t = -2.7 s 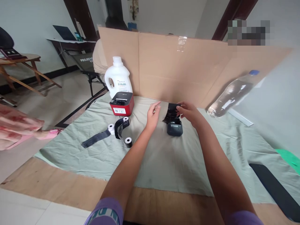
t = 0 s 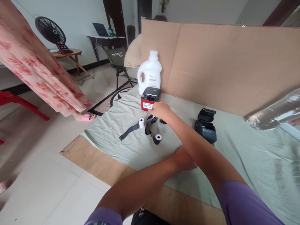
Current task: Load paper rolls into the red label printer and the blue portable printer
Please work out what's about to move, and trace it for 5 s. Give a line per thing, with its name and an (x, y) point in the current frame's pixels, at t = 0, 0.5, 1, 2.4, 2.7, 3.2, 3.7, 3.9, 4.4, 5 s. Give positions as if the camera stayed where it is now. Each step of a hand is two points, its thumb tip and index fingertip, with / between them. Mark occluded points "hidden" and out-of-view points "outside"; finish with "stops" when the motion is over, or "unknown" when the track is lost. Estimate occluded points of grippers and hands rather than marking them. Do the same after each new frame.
paper roll with smooth dark tail: (152, 118) (154, 120) (161, 114) (208, 126) (206, 128) (208, 130) (210, 130) (210, 130) (210, 134) hidden
right hand: (149, 110)/(153, 111) (156, 119)/(156, 115) (163, 115)/(163, 110) (210, 124)/(205, 121) (207, 124)/(203, 124) (214, 117)/(218, 112) (218, 115)/(214, 112) (217, 116)/(214, 113) (216, 124)/(214, 123) (211, 127)/(209, 122)

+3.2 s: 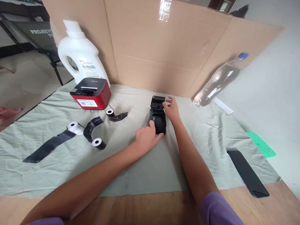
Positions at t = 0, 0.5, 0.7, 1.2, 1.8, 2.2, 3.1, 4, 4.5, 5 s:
blue portable printer: (157, 117) (157, 116) (157, 116) (158, 119) (158, 120) (157, 118) (212, 113) (213, 117) stops
red label printer: (91, 94) (91, 94) (91, 94) (91, 94) (91, 94) (91, 94) (91, 94) (91, 94) (91, 93) (142, 89)
left hand: (161, 133)/(153, 127) (158, 133)/(154, 131) (158, 130)/(152, 127) (157, 138)/(153, 134) (158, 147)/(154, 148) (176, 178)/(171, 177) (176, 179)/(169, 178) (96, 88)/(100, 98) (79, 88)/(84, 93) (133, 91)/(125, 76)
right hand: (163, 103)/(167, 97) (165, 100)/(163, 98) (164, 101)/(163, 98) (163, 110)/(162, 109) (161, 113)/(161, 109) (156, 113)/(160, 109) (208, 115)/(216, 108) (132, 105)/(131, 108) (90, 106)/(102, 91) (141, 104)/(160, 78)

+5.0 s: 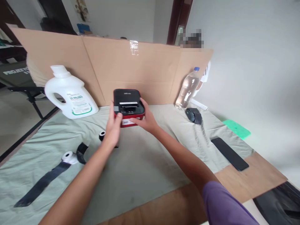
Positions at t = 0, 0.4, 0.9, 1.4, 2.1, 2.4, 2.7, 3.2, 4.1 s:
red label printer: (128, 108) (151, 124) (149, 123) stops
thin black paper roll: hidden hidden hidden hidden (148, 123) (148, 123) (148, 123) (131, 128) (89, 141)
left hand: (121, 111)/(112, 100) (145, 130)/(138, 120) (160, 150)/(164, 147) (169, 166)/(170, 167) (141, 127)/(137, 127) (139, 128)/(137, 135) (138, 128)/(137, 134) stops
right hand: (130, 120)/(141, 96) (152, 136)/(160, 118) (153, 129)/(152, 119) (146, 125)/(146, 116) (158, 116)/(156, 111) (157, 118)/(153, 118) (154, 115)/(148, 117) (151, 123)/(146, 124) (92, 141)/(90, 141)

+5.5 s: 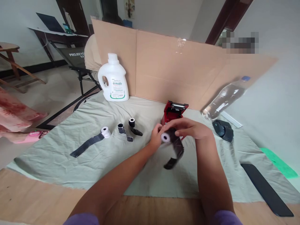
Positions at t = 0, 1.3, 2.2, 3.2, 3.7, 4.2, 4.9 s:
red label printer: hidden (174, 125) (174, 125) (173, 126) (173, 125) (174, 127) (144, 99)
black paper roll with white end: (169, 136) (176, 128) hidden hidden hidden hidden hidden
right hand: (174, 133)/(165, 130) (189, 107)/(187, 105) (185, 125)/(183, 113) (185, 124)/(181, 115) (185, 124)/(182, 116) unknown

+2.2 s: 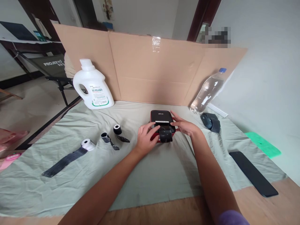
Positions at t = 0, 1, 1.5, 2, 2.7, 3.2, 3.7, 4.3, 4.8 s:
blue portable printer: (210, 122) (210, 122) (210, 122) (210, 122) (210, 122) (210, 122) (210, 122) (210, 122) (203, 122)
red label printer: (162, 124) (161, 125) (162, 125) (162, 126) (127, 102) (104, 112) stops
left hand: (157, 134)/(159, 127) (156, 134)/(154, 123) (156, 134)/(154, 124) (153, 128)/(150, 119) (114, 99)/(118, 99) (91, 110)/(93, 112) (84, 107)/(84, 105) (164, 153)/(166, 144) (170, 165)/(172, 151)

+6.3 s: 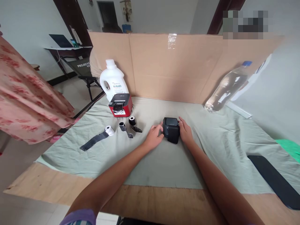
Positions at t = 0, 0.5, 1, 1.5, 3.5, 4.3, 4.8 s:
black paper roll with crinkled tail: (132, 121) (132, 121) (132, 121) (132, 121) (132, 121) (134, 122) (158, 112)
right hand: (180, 121)/(179, 118) (180, 121)/(180, 117) (179, 122)/(179, 117) (181, 122)/(177, 124) (94, 148)/(93, 147) (133, 121)/(132, 120) (162, 115)/(166, 111)

